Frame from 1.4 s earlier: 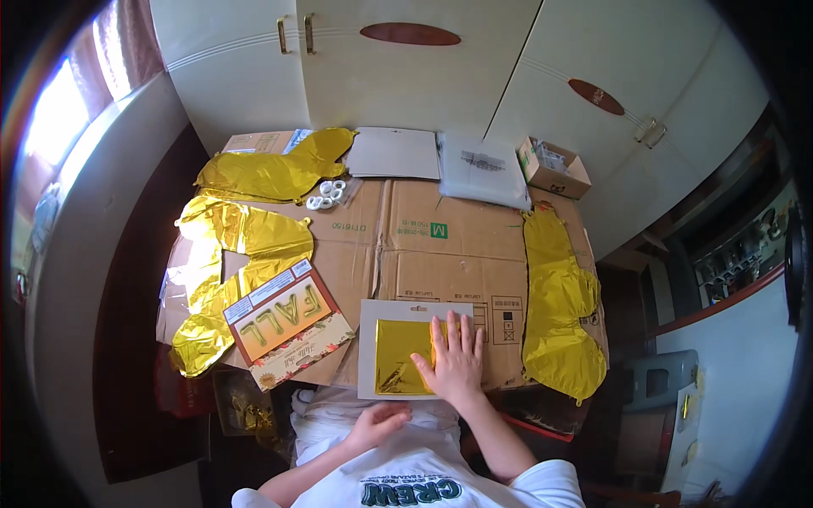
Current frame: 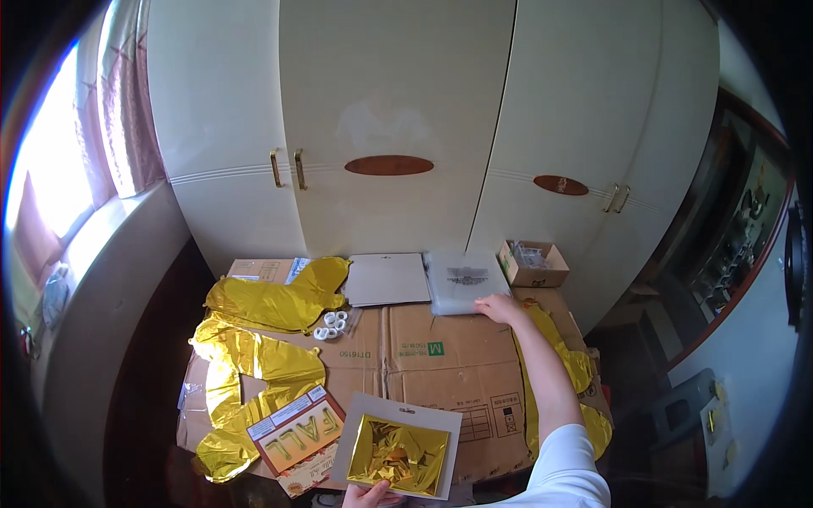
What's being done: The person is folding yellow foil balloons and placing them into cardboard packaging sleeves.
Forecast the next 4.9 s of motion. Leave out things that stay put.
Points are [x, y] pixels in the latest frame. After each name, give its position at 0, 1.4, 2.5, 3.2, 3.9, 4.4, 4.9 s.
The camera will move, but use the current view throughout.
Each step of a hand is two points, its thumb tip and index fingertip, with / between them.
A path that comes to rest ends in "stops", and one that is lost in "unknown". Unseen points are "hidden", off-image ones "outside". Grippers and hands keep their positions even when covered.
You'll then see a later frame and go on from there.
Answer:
folded gold foil balloon on grey backing card: [400, 450] [382, 446] [385, 448] [414, 456] [413, 453] [413, 441] [411, 463]
clear plastic bag with warning text: [467, 282] [465, 281] [466, 376] [458, 389] [433, 403] [420, 428] [413, 454]
left hand: [385, 481]/[387, 474] [371, 476]/[377, 472] [376, 477]/[383, 476] [401, 484]/[406, 480] [403, 480]/[410, 480] [401, 474]/[411, 474] [401, 504]/[409, 504]
right hand: [477, 307]/[477, 306] [464, 296]/[469, 298] [454, 405]/[458, 398] [436, 406]/[436, 401] [420, 430]/[415, 422] [409, 461]/[399, 449] [408, 481]/[399, 468]

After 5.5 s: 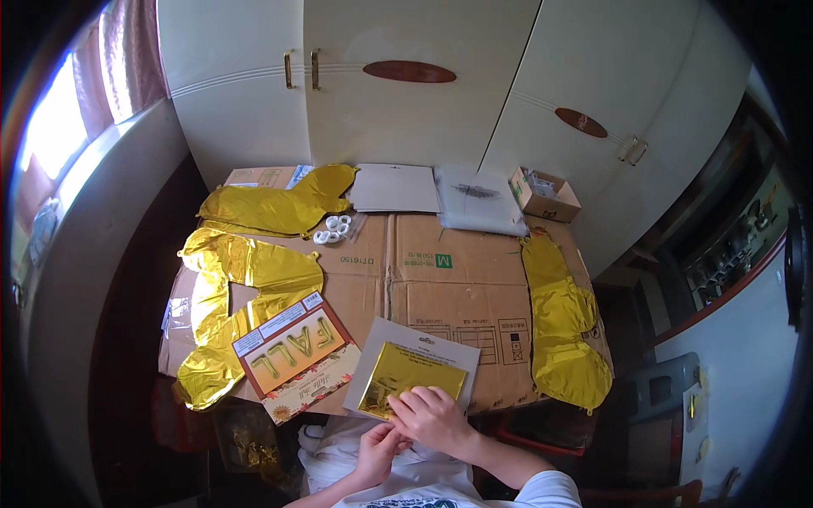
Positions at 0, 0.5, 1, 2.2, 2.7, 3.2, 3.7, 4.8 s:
folded gold foil balloon on grey backing card: [414, 376] [416, 370] [420, 363] [421, 360] [422, 360] [443, 358] [439, 353] [448, 333]
clear plastic bag with warning text: [415, 371] [415, 367] [419, 363] [421, 360] [422, 360] [443, 358] [439, 353] [448, 334]
small white ribbon roll: hidden hidden hidden hidden hidden hidden [322, 237] [440, 357]
left hand: [398, 426]/[403, 427] [398, 424]/[406, 424] [396, 422]/[403, 424] [407, 423]/[405, 389] [403, 426]/[398, 385] [339, 278]/[335, 268] [331, 247]/[326, 246] [442, 400]/[437, 373]
right hand: [400, 419]/[394, 397] [413, 415]/[400, 390] [411, 411]/[404, 385] [433, 416]/[424, 402] [435, 418]/[424, 404] [449, 401]/[448, 392] [442, 404]/[441, 398] [461, 365]/[461, 360]

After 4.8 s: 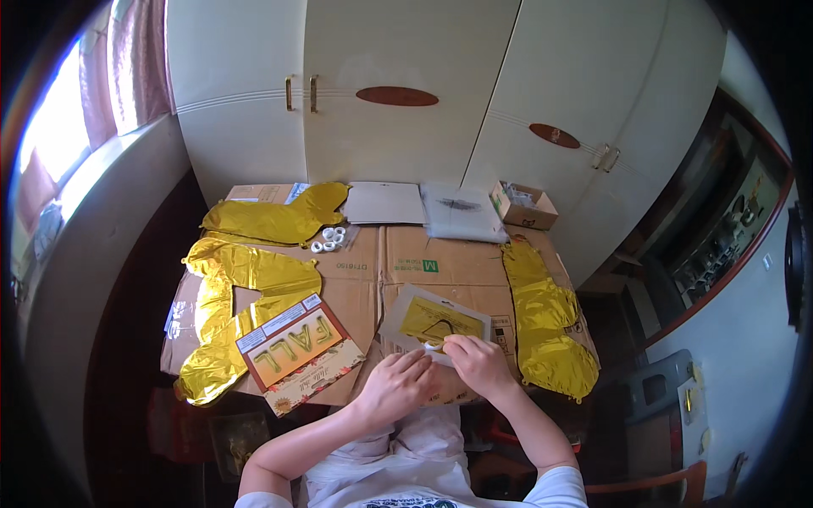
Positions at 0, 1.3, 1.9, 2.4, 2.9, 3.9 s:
thin clear straw: hidden hidden hidden [354, 235] [378, 292] [388, 348]
left hand: [435, 387]/[430, 362] [422, 340]/[428, 311] [415, 341]/[421, 313] [351, 243]/[348, 243] [365, 310]/[357, 312] [386, 376]/[381, 372]
right hand: [452, 354]/[451, 349] [428, 345]/[439, 318] [424, 358]/[435, 325] [428, 353]/[437, 320] [420, 376]/[420, 361] [419, 372]/[418, 364]

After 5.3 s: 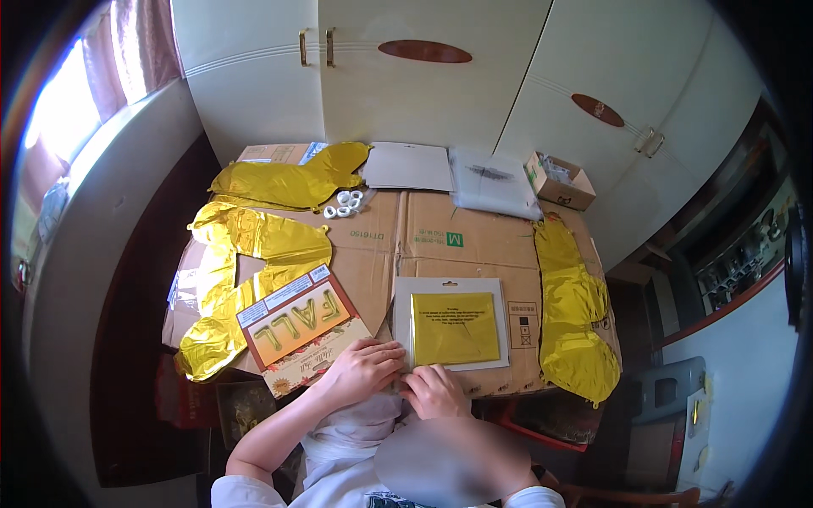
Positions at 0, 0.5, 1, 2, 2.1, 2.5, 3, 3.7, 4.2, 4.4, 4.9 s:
folded gold foil balloon on grey backing card: [452, 325] [452, 325] [452, 325] [452, 325] [452, 325] [452, 325] [452, 325] [456, 334] [453, 345] stops
clear plastic bag with warning text: [452, 325] [452, 325] [452, 325] [452, 325] [452, 325] [452, 325] [452, 325] [456, 334] [453, 345] stops
thin adhesive liner strip: hidden hidden hidden [425, 388] [481, 387] [605, 411] [375, 440] [213, 446] hidden hidden hidden
left hand: [397, 374]/[401, 361] [393, 376]/[397, 367] [392, 376]/[398, 368] [391, 376]/[396, 371] [392, 376]/[397, 370] [392, 374]/[397, 366] [354, 443]/[360, 436] [239, 417]/[237, 418] [277, 432]/[271, 420] [345, 431]/[342, 425] [390, 399]/[396, 394]
right hand: [406, 392]/[408, 383] [407, 388]/[410, 386] [402, 388]/[407, 386] [440, 399]/[443, 398] [504, 386]/[506, 389] [621, 421]/[616, 420] [402, 432]/[400, 427] [468, 411]/[486, 363] [475, 407]/[482, 373] [477, 407]/[485, 383] [482, 404]/[490, 394]

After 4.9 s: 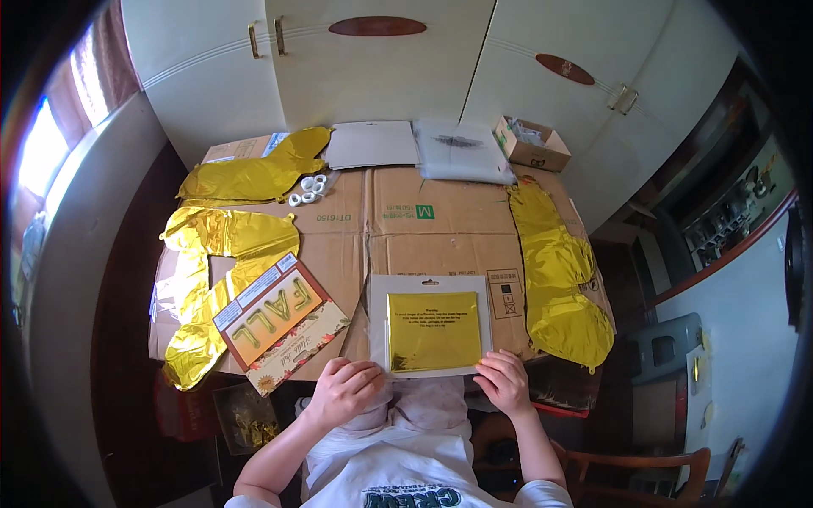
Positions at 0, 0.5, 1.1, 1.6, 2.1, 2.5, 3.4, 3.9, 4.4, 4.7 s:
left hand: [376, 385]/[381, 379] [387, 384]/[386, 381] [385, 384]/[383, 380] [385, 380]/[382, 377] [385, 377]/[379, 374] [384, 377]/[374, 376] [381, 376]/[364, 373] stops
right hand: [472, 380]/[479, 369] [468, 377]/[477, 373] [452, 382]/[457, 369] [454, 375]/[462, 369] [450, 373]/[462, 367] [451, 374]/[466, 362] [457, 363]/[460, 348] [473, 347]/[471, 334] [459, 377]/[456, 363] [449, 387]/[450, 362]

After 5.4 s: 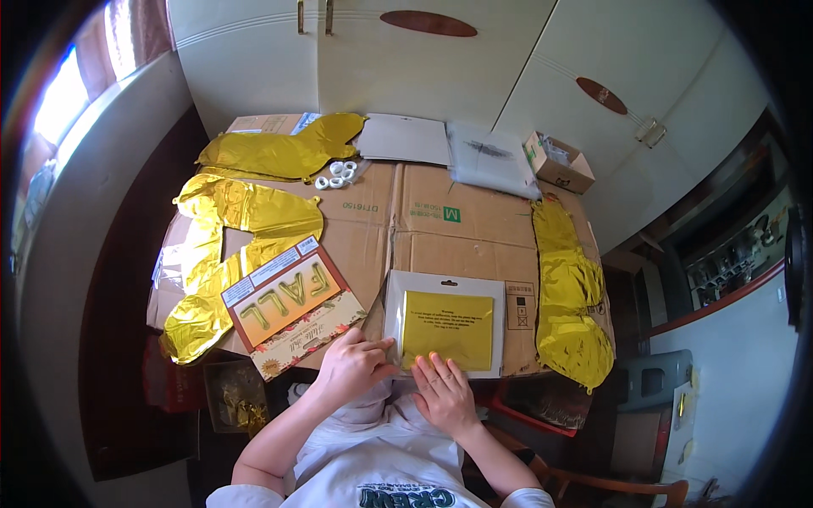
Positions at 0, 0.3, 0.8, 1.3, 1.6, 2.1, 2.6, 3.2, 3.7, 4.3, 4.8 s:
folded gold foil balloon on grey backing card: [446, 328] [444, 327] [444, 328] [443, 327] [442, 327] [442, 320] [437, 319] [457, 306] [459, 342] [513, 422] [525, 404]
clear plastic bag with warning text: [446, 328] [444, 327] [444, 328] [443, 327] [442, 327] [442, 320] [437, 319] [457, 306] [459, 342] [513, 422] [525, 404]
left hand: [392, 370]/[376, 365] [387, 365]/[375, 365] [413, 405]/[406, 365] [408, 401]/[401, 360] [407, 401]/[400, 361] [402, 398]/[399, 360] [378, 347]/[344, 296] [403, 300]/[403, 266] [414, 318]/[419, 305] [475, 427]/[482, 423] [519, 411]/[515, 410]
right hand: [413, 394]/[414, 365] [410, 390]/[410, 365] [413, 389]/[412, 367] [435, 381]/[444, 354] [477, 376]/[504, 349] [487, 307]/[492, 285] [493, 305]/[489, 297] [520, 300]/[510, 279] [518, 320]/[510, 308] [530, 434]/[535, 426] [540, 405]/[538, 397]

